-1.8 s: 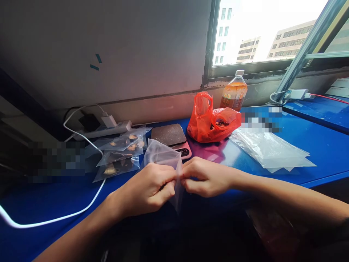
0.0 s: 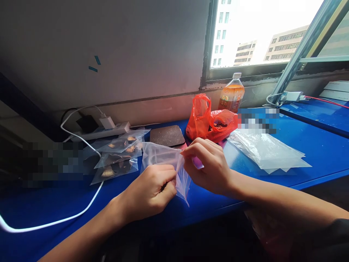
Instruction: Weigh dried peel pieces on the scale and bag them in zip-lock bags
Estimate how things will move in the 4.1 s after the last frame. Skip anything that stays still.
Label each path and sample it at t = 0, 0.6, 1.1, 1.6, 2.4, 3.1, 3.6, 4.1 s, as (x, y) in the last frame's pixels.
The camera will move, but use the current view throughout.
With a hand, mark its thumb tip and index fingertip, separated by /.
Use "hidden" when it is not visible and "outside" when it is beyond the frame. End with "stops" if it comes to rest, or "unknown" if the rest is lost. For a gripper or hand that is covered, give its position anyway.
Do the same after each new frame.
clear zip-lock bag: (165, 162) (173, 177) (168, 170) (145, 161) (253, 106) (248, 157) (258, 112) (227, 99)
dried peel pieces: hidden (174, 178) (165, 178) (142, 175) (253, 135) (257, 157) (265, 119) (225, 106)
left hand: (175, 181)/(168, 194) (171, 165)/(178, 159) (161, 156)/(162, 157) (136, 141)/(137, 144) (206, 112)/(212, 114) (166, 150)/(172, 150) (171, 159)/(179, 159) (174, 170)/(183, 170)
right hand: (189, 156)/(185, 159) (186, 165)/(179, 171) (184, 163)/(178, 161) (174, 186)/(174, 176) (256, 149)/(249, 161) (271, 162)/(268, 153) (280, 121)/(284, 119) (231, 89)/(238, 91)

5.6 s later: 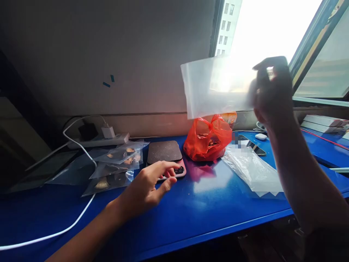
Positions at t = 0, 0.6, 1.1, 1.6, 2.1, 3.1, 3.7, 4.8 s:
clear zip-lock bag: hidden (170, 144) (167, 144) (168, 144) (171, 147) (192, 199) (192, 176) (203, 214)
left hand: (171, 179)/(179, 169) (161, 152)/(157, 154) (157, 149)/(153, 151) (157, 148)/(154, 150) (158, 148)/(155, 151) (173, 168)/(172, 178) (170, 165)/(166, 170) (173, 175)/(174, 179)

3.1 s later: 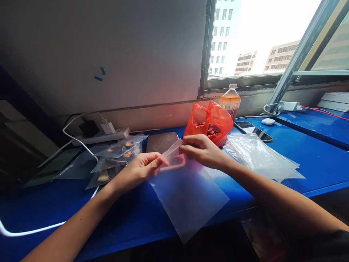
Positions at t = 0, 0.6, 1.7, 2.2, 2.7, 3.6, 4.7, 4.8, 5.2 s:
clear zip-lock bag: (187, 189) (187, 166) (199, 202) (201, 209) (175, 196) (202, 127) (261, 158) stops
clear zip-lock bag: (120, 148) (120, 148) (120, 148) (120, 148) (120, 148) (120, 148) (128, 140) (138, 142) (156, 165)
dried peel pieces: (120, 147) (120, 147) (120, 147) (120, 147) (120, 147) (120, 147) (123, 146) (132, 151) (151, 179)
left hand: (166, 160)/(167, 169) (164, 156)/(162, 162) (168, 167)/(170, 170) (166, 172)/(166, 178) (146, 161)/(144, 170) (114, 143)/(122, 138) (121, 140)/(125, 134) (123, 140)/(128, 133) (147, 157)/(155, 150)
right hand: (180, 149)/(192, 155) (190, 131)/(191, 140) (175, 165)/(166, 161) (177, 172)/(167, 164) (186, 158)/(180, 151) (228, 111)/(221, 115) (215, 119)/(214, 110) (188, 136)/(187, 122) (178, 157)/(178, 160)

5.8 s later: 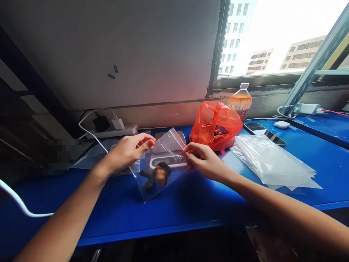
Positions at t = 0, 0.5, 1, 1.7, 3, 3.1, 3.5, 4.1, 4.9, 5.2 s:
clear zip-lock bag: (160, 164) (158, 182) (173, 177) (173, 179) (162, 194) (160, 197) (159, 197) (159, 200) (163, 195) (165, 193)
dried peel pieces: (156, 175) (149, 193) (168, 190) (165, 197) (145, 206) (143, 211) (146, 210) (147, 209) (150, 206) (153, 205)
left hand: (156, 142)/(154, 145) (173, 158)/(171, 148) (175, 174)/(184, 169) (173, 177)/(180, 176) (174, 169)/(182, 166) (175, 170)/(182, 167) (178, 172)/(183, 170) (181, 176)/(183, 181) (182, 171)/(183, 175) (179, 169)/(182, 176)
right hand: (183, 154)/(184, 157) (169, 174)/(176, 175) (180, 164)/(177, 153) (182, 167)/(174, 152) (175, 177)/(169, 164) (175, 178)/(168, 166) (208, 150)/(207, 155) (195, 157)/(188, 156) (187, 177)/(200, 179) (188, 174)/(199, 177)

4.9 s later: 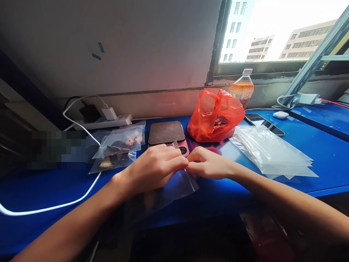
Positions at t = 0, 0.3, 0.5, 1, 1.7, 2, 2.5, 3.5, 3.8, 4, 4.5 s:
clear zip-lock bag: (162, 189) (164, 187) (158, 185) (154, 187) (149, 191) (152, 185) (173, 107) (267, 131) (255, 120) (233, 95) (227, 97)
dried peel pieces: (147, 201) (151, 200) (152, 194) (148, 194) (146, 195) (148, 192) (188, 131) (268, 138) (265, 123) (238, 94) (220, 116)
left hand: (182, 163)/(183, 168) (178, 162)/(181, 169) (175, 156)/(175, 160) (171, 154)/(173, 158) (171, 166)/(175, 169) (162, 151)/(169, 153) (143, 99)/(135, 103) (207, 119)/(209, 98) (188, 117)/(189, 102) (182, 131)/(182, 115) (158, 142)/(162, 130)
right hand: (187, 169)/(200, 171) (188, 167)/(200, 169) (184, 159)/(185, 158) (183, 175)/(180, 165) (189, 185)/(189, 185) (187, 188)/(191, 186) (215, 131)/(228, 132) (265, 146)/(271, 137) (270, 132)/(274, 123) (249, 97)/(255, 86) (237, 67)/(243, 66)

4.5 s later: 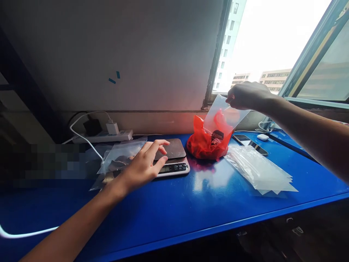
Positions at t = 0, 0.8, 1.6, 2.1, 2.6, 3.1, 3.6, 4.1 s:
clear zip-lock bag: (222, 122) (186, 143) (183, 215) (184, 198) (202, 227) (204, 229) (175, 213) (172, 171)
left hand: (167, 157)/(169, 146) (164, 147)/(167, 151) (175, 181)/(173, 188) (165, 163)/(161, 171) (179, 182)/(179, 187) (180, 185)/(179, 193) (162, 169)/(157, 179) (150, 152)/(149, 161)
right hand: (229, 101)/(233, 101) (214, 132)/(212, 137) (195, 165)/(205, 172) (203, 158)/(213, 163) (188, 183)/(190, 186) (190, 187)/(194, 191) (199, 171)/(205, 176) (216, 146)/(212, 149)

